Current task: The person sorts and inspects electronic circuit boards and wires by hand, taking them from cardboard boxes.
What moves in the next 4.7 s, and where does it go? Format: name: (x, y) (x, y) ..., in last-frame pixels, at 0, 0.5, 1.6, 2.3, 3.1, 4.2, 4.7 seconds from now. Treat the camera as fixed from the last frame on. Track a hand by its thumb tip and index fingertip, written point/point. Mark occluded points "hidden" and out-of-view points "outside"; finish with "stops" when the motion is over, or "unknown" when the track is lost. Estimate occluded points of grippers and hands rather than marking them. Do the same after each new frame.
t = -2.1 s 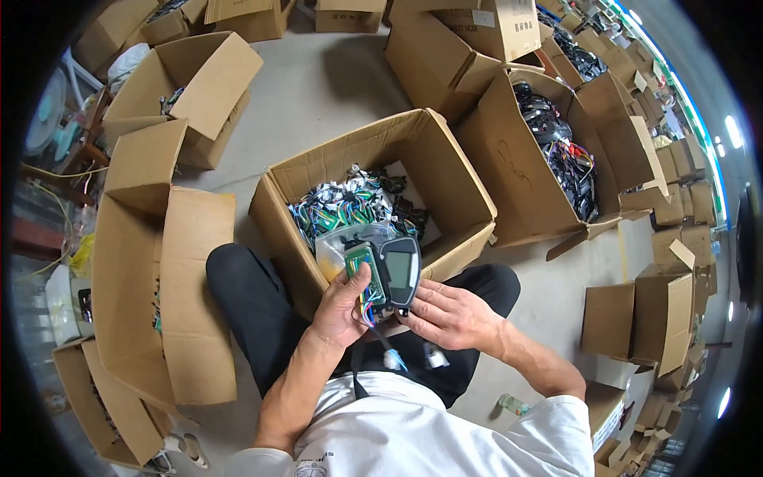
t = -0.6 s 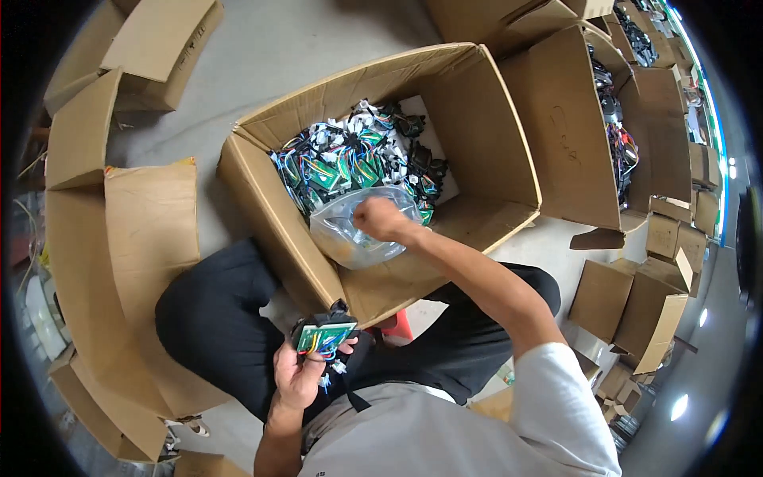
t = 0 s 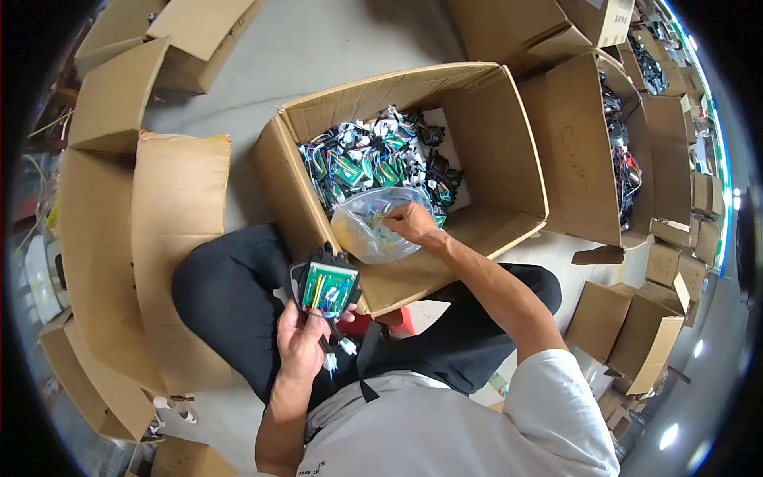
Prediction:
display unit with green circuit board and wires: (328, 287) (392, 323) (402, 312) (392, 316) (248, 327) hidden hidden
yellow rubber band: hidden hidden (481, 307) (424, 340) hidden hidden hidden
left hand: (317, 313)/(325, 284) (369, 348)/(396, 326) (386, 335)/(382, 318) (368, 340)/(396, 328) (245, 361)/(268, 356) (187, 283)/(184, 268) (326, 272)/(336, 260)
right hand: (386, 224)/(387, 223) (418, 318)/(414, 326) (505, 306)/(475, 292) (507, 308)/(477, 300) (416, 447)/(400, 379) (397, 137)/(406, 120) (473, 153)/(476, 150)

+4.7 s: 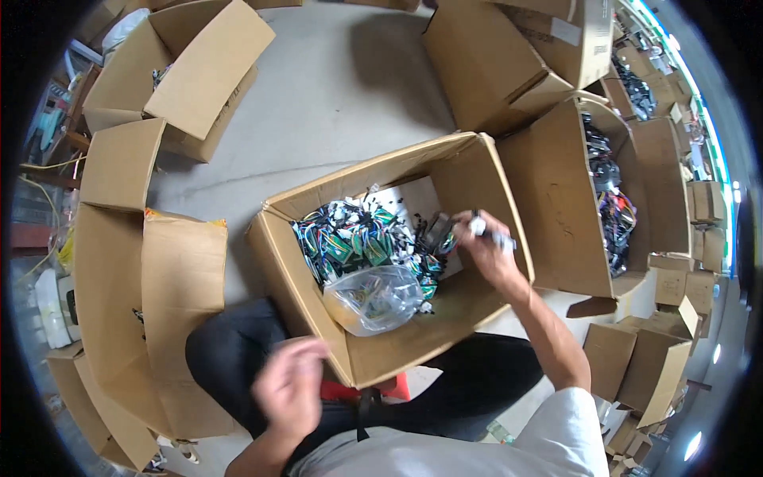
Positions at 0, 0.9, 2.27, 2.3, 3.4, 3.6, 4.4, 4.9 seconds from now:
display unit with green circuit board and wires: (449, 238) (443, 349) (415, 380) (413, 377) (299, 359) (299, 382) (306, 388) (383, 363)
black LCD display unit with wires: (436, 231) (352, 392) hidden hidden hidden hidden hidden hidden
left hand: (307, 356)/(318, 344) (344, 386)/(356, 368) (420, 415)/(401, 375) (416, 408)/(398, 372) (301, 382)/(307, 366) (303, 407)/(306, 385) (313, 413)/(318, 393) (375, 389)/(383, 373)
right hand: (455, 231)/(459, 227) (457, 347)/(454, 334) (429, 350)/(440, 324) (427, 349)/(440, 324) (370, 293)/(372, 292) (370, 291)/(369, 291) (368, 290)/(370, 290) (407, 358)/(405, 357)

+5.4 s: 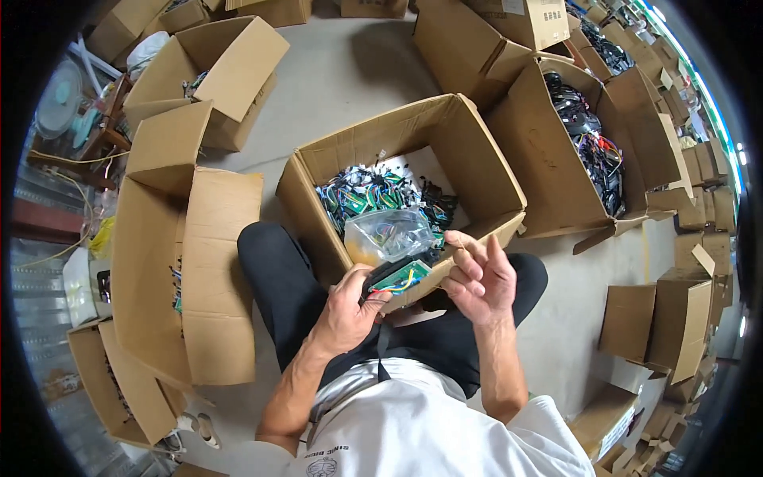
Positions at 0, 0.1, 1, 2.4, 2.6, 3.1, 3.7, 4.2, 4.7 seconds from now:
display unit with green circuit board and wires: (399, 277) (405, 278) (376, 258) hidden hidden hidden hidden hidden hidden
silver LCD display unit with wires: hidden hidden hidden hidden hidden (417, 146) (349, 146) (390, 185) hidden
display unit with green circuit board and wires: hidden hidden hidden hidden hidden hidden (443, 209) (404, 188) (427, 268)
yellow rubber band: (460, 247) (456, 253) (425, 293) hidden hidden hidden hidden hidden hidden
left hand: (393, 292)/(379, 274) (388, 290)/(374, 282) (357, 277)/(382, 279) (211, 213)/(225, 213) (248, 130)/(275, 122) (342, 138)/(339, 145) (353, 144)/(361, 142) (398, 177)/(423, 192) (413, 269)/(434, 270)
right hand: (490, 235)/(452, 232) (427, 333)/(400, 293) (517, 258)/(452, 237) (442, 187)/(449, 186) (433, 201)/(445, 201) (421, 152)/(418, 152) (438, 215)/(443, 213) (419, 240)/(403, 221) (435, 221)/(442, 198)

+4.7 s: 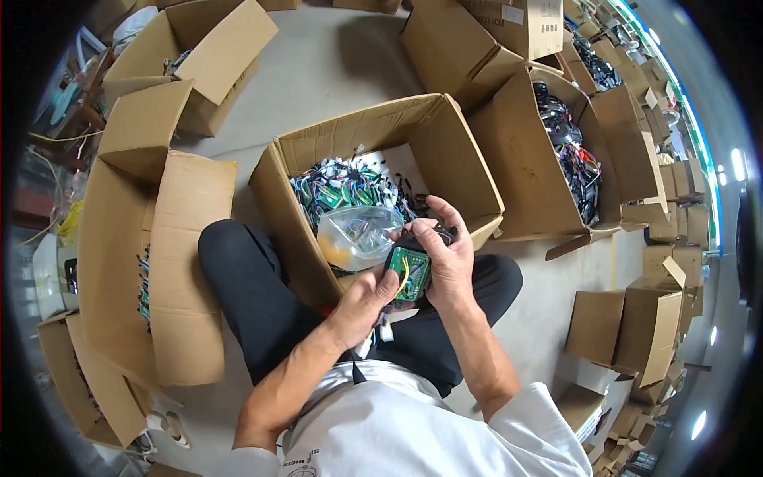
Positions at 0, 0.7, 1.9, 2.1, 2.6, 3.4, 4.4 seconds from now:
display unit with green circuit board and wires: (409, 271) (402, 276) (284, 253) (289, 255) (316, 261) (360, 276) (354, 257)
left hand: (396, 273)/(414, 273) (399, 291)/(395, 270) (286, 264)/(295, 259) (291, 270)/(302, 263) (314, 271)/(325, 267) (350, 299)/(369, 293) (327, 272)/(368, 282)
right hand: (421, 224)/(427, 200) (414, 232)/(415, 230) (361, 236)/(365, 236) (360, 232)/(365, 234) (354, 236)/(354, 236) (412, 261)/(407, 271) (488, 268)/(456, 262)

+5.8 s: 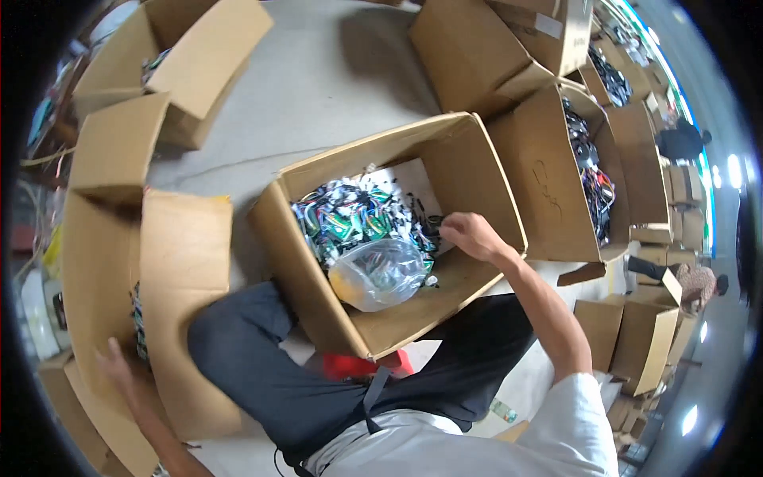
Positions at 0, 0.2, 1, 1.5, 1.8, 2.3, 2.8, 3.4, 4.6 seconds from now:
display unit with green circuit board and wires: hidden hidden (482, 227) (496, 335) (444, 350) (472, 379) (459, 366) (370, 338) (425, 372)
silver LCD display unit with wires: hidden hidden (496, 257) (382, 318) (452, 316) hidden hidden hidden hidden
left hand: (123, 333)/(116, 334) (185, 330)/(164, 308) (363, 297)/(374, 288) (378, 329)/(386, 316) (422, 355)/(420, 348) (438, 410)/(454, 357) (446, 389)/(428, 359) (360, 349)/(360, 339) (419, 400)/(431, 376)
right hand: (450, 235)/(452, 232) (435, 226)/(441, 224) (505, 247)/(500, 246) (502, 346)/(501, 332) (416, 398)/(412, 393) (478, 364)/(495, 303) (471, 352)/(496, 316) (364, 280)/(363, 277) (433, 376)/(426, 375)

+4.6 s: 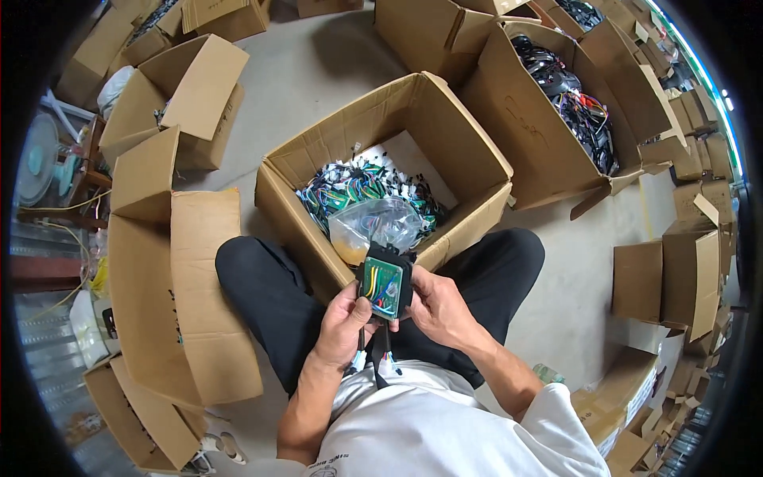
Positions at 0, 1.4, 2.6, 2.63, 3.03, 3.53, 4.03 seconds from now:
display unit with green circuit board and wires: (384, 284) (382, 293) (303, 287) (283, 291) (174, 363) hidden hidden
yellow rubber band: hidden (417, 302) (305, 274) (285, 279) hidden hidden hidden
left hand: (367, 302)/(389, 286) (364, 311)/(358, 289) (297, 300)/(311, 293) (282, 304)/(295, 297) (174, 371)/(186, 365) (222, 285)/(213, 267) (214, 270)/(211, 260)
right hand: (402, 294)/(396, 294) (535, 244)/(441, 219) (288, 255)/(286, 205) (266, 267)/(267, 209) (348, 177)/(353, 181) (397, 178)/(395, 172) (365, 177)/(365, 176)

